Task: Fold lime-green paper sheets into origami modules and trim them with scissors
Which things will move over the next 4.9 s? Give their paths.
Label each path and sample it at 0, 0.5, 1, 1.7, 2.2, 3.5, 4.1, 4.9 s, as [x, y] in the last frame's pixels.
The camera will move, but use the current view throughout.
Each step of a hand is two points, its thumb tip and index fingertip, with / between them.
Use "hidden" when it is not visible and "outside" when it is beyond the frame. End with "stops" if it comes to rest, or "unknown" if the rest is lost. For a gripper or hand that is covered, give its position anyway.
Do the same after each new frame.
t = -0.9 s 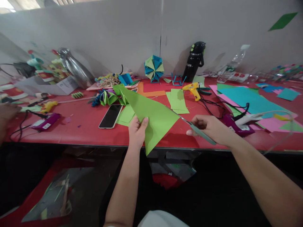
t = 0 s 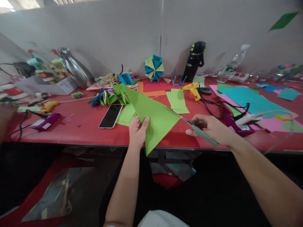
lime-green folded paper triangle: [155, 118] [155, 118] [155, 118] [158, 121] [160, 122] [160, 120] [159, 121] [162, 122]
left hand: [148, 118]/[147, 112] [148, 118]/[147, 112] [149, 118]/[148, 113] [154, 121]/[153, 116] [154, 122]/[155, 117] [155, 122]/[155, 117] [154, 122]/[155, 116] [158, 124]/[158, 119]
right hand: [186, 135]/[194, 129] [186, 134]/[194, 129] [186, 132]/[194, 127] [185, 136]/[191, 131] [183, 135]/[189, 132] [183, 135]/[190, 132] [184, 131]/[190, 128] [181, 134]/[188, 131]

